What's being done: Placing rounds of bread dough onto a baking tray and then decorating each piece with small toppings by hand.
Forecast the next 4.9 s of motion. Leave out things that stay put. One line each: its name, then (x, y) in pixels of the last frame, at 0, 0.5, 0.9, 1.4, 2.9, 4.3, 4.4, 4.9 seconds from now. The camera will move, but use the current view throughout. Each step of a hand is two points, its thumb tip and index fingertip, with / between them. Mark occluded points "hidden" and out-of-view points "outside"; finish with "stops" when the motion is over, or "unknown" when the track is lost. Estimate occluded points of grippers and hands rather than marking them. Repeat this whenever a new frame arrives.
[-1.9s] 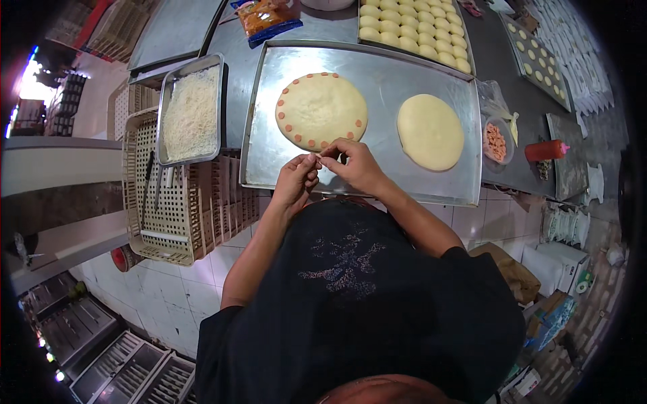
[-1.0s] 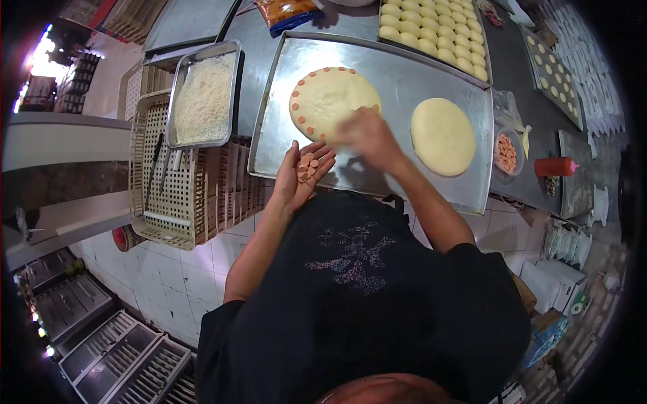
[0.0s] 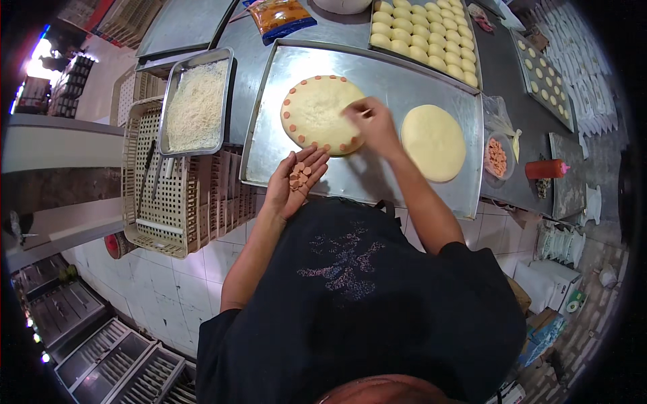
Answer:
first handful of sausage slices: (299, 176) (296, 180) (297, 180) (287, 180) (283, 185) (276, 185) (276, 185) (289, 176)
pink sausage slice: (344, 112) (367, 101) stops
pink sausage slice: hidden hidden hidden (307, 113) (362, 90) (349, 81) (350, 80) (357, 90)
left hand: (291, 151)/(315, 147) (286, 155)/(310, 150) (280, 151)/(307, 148) (268, 158)/(294, 150) (265, 164)/(291, 156) unknown
right hand: (346, 118)/(348, 114) (363, 100)/(364, 99) (300, 170)/(294, 162) (312, 113)/(312, 109) (363, 88)/(364, 91) (351, 78)/(351, 81) (352, 79)/(353, 81) (305, 167)/(296, 158)

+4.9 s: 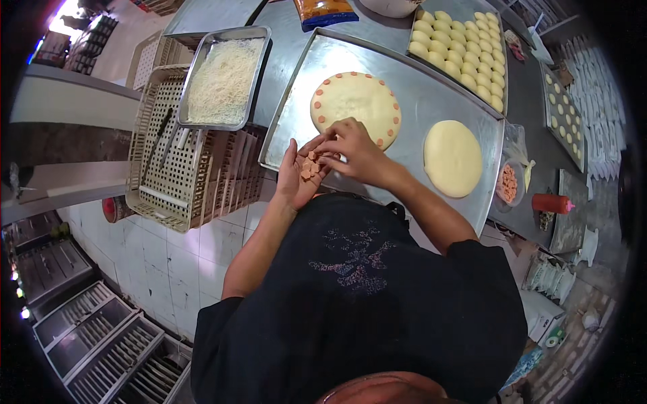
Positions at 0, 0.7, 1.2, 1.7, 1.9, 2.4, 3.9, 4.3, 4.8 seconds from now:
first handful of sausage slices: (310, 167) (296, 173) (288, 168) (287, 171) (286, 175) (293, 171) (263, 141) (267, 139) (262, 137)
pink sausage slice: (313, 156) (336, 89) stops
pink sausage slice: hidden hidden (284, 154) (347, 84) stops
left hand: (291, 139)/(324, 136) (279, 148)/(308, 142) (265, 145)/(297, 138) (269, 144)/(302, 140) (266, 148)/(299, 142) (266, 141)/(304, 134) (255, 110)/(285, 114) (265, 101)/(297, 111) (257, 104)/(288, 114)
right hand: (328, 161)/(322, 151) (338, 88)/(340, 88) (298, 148)/(291, 139) (346, 84)/(350, 84) (351, 81)/(355, 80) (299, 166)/(287, 159) (334, 102)/(342, 98) (269, 132)/(268, 121) (348, 116)/(353, 117)

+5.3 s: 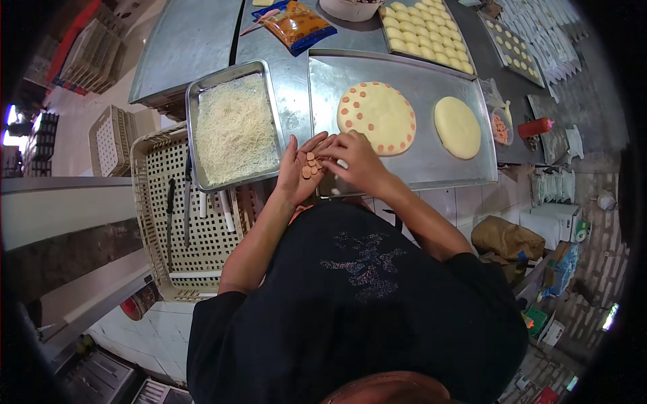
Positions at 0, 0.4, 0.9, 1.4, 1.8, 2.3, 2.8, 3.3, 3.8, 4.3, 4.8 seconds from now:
first handful of sausage slices: (310, 167) (308, 170) (310, 173) (308, 175) (316, 177) (320, 179) (319, 177) (338, 176) (361, 192) (380, 185) (376, 196)
pink sausage slice: hidden (364, 138) (375, 125) (373, 125) (382, 135) stops
pink sausage slice: hidden hidden hidden hidden hidden (379, 139) (395, 131) stops
pink sausage slice: hidden hidden hidden hidden hidden hidden hidden (345, 171) (397, 125) (403, 125) (403, 125)
left hand: (291, 137)/(326, 136) (290, 140)/(325, 138) (293, 142)/(327, 141) (292, 143)/(327, 142) (300, 140)/(336, 143) (305, 143)/(341, 148) (303, 142)/(338, 143) (316, 141)/(352, 138) (331, 163)/(360, 150) (349, 158)/(377, 141) (347, 170)/(373, 151)
right hand: (329, 159)/(330, 152) (360, 145)/(363, 142) (376, 129)/(378, 125) (370, 128)/(372, 123) (324, 170)/(320, 162) (382, 140)/(380, 138) (393, 134)/(395, 132) (352, 166)/(349, 159) (400, 124)/(401, 122) (392, 182)/(390, 174) (398, 111)/(395, 110)

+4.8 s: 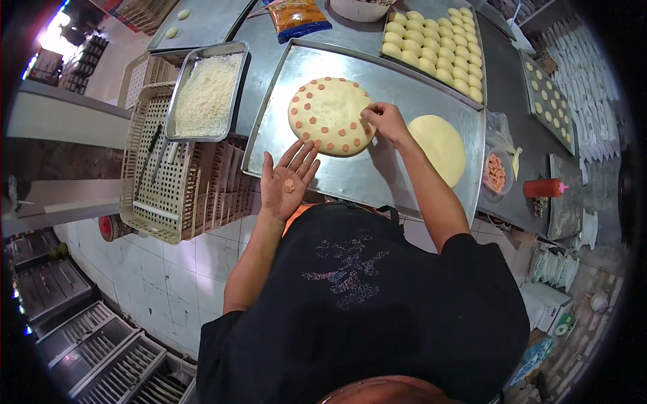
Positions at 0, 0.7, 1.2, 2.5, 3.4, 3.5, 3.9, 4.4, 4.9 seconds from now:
pink sausage slice: hidden hidden (328, 116) (352, 98) stops
pink sausage slice: hidden hidden hidden (280, 180) (336, 92) (341, 84) stops
pink sausage slice: hidden hidden hidden hidden (266, 167) (265, 158) (282, 124) (331, 77) (333, 80)
left hand: (264, 150)/(302, 141) (266, 146)/(308, 136) (261, 150)/(304, 137) (250, 148)/(292, 132) (241, 142)/(279, 124) (241, 132)/(279, 114) (234, 130)/(273, 115) (188, 160)/(214, 144) (98, 187)/(106, 161)
right hand: (363, 113)/(364, 113) (298, 185)/(293, 173) (330, 126)/(330, 119) (294, 175)/(291, 166) (318, 112)/(317, 108) (294, 149)/(290, 141) (296, 134)/(297, 129) (332, 86)/(336, 85) (221, 186)/(219, 175)

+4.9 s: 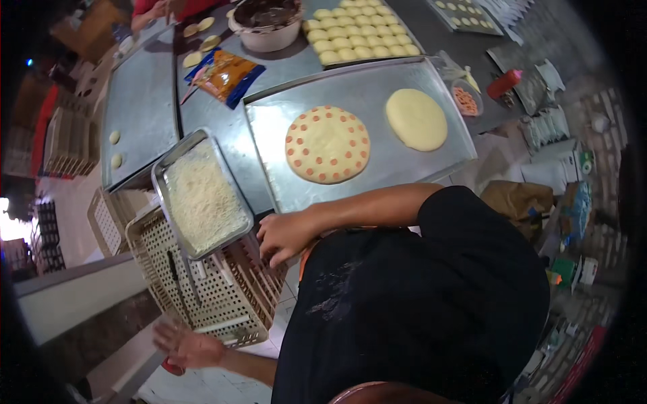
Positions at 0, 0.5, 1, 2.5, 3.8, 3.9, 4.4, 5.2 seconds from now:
second handful of sausage slices: hidden hidden hidden (456, 89) (343, 183) (336, 191) (312, 207) (298, 209)
pink sausage slice: hidden hidden hidden hidden hidden (350, 187) (319, 145) (318, 152)
left hand: (169, 351)/(155, 323) (280, 287)/(275, 285) (350, 270)/(343, 269) (394, 166)/(386, 157) (324, 177)/(330, 158) (317, 185)/(325, 167) (293, 200)/(300, 183) (278, 203)/(285, 185)
right hand: (281, 270)/(268, 261) (439, 90)/(433, 78) (450, 105)/(443, 93) (455, 93)/(451, 86) (370, 180)/(360, 175) (358, 189)/(351, 184) (320, 147)/(324, 144) (320, 210)/(312, 206)

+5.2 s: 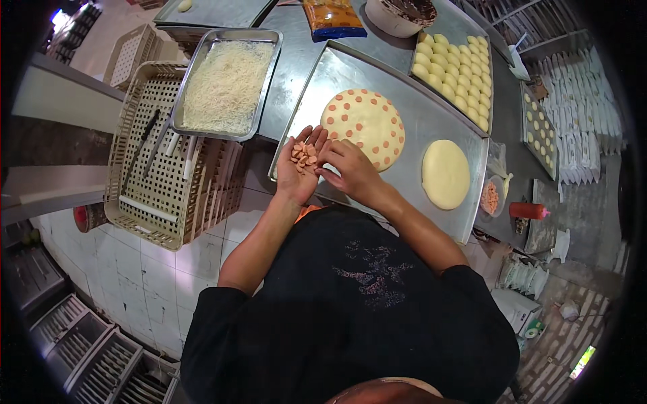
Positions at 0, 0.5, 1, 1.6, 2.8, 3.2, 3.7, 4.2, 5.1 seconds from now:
pink sausage slice: (317, 168) (358, 114) stops
pink sausage slice: hidden hidden hidden (323, 133) (372, 108) stops
pink sausage slice: hidden hidden hidden hidden hidden hidden (311, 163) (368, 132) (370, 135)
right hand: (322, 171)/(320, 161) (362, 113)/(363, 115) (321, 156)/(320, 146) (330, 140)/(333, 134) (374, 114)/(375, 114) (384, 115)/(387, 116) (315, 167)/(318, 157) (365, 134)/(365, 132) (317, 170)/(319, 160)

